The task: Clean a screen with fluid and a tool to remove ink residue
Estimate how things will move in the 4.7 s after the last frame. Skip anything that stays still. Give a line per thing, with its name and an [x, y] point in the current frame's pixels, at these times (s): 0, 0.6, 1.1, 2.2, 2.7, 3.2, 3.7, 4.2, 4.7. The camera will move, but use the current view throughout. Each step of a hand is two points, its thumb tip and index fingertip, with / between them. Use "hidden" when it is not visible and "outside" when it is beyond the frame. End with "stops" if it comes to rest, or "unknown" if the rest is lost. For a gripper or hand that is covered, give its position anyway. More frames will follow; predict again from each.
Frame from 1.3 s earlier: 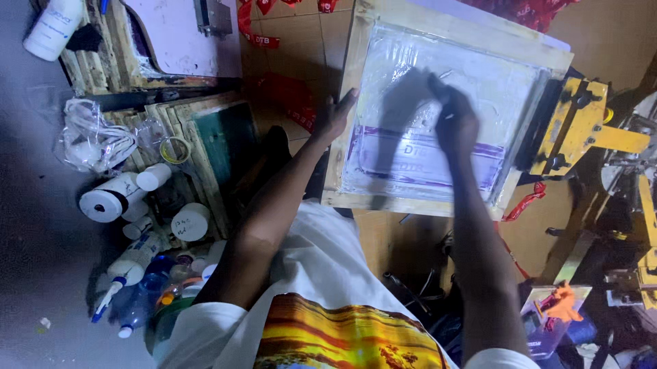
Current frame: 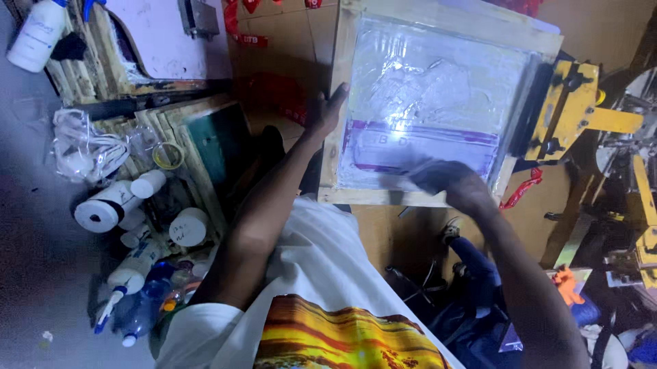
small dark squeegee: [428, 174] [407, 89] [391, 19] [352, 106] [352, 145] [350, 171] [506, 131] [540, 110] [562, 117]
left hand: [348, 88]/[330, 101] [346, 82]/[330, 95] [335, 79]/[336, 95] [335, 96]/[334, 88] [329, 87]/[337, 75] [326, 89]/[334, 66] [319, 77]/[318, 70] [333, 81]/[327, 69] [309, 160]/[308, 158]
right hand: [456, 183]/[428, 169] [410, 99]/[397, 80] [409, 32]/[395, 25] [367, 108]/[349, 108] [368, 151]/[344, 139] [370, 179]/[342, 176] [513, 144]/[508, 133] [531, 113]/[549, 105] [417, 176]/[422, 163]

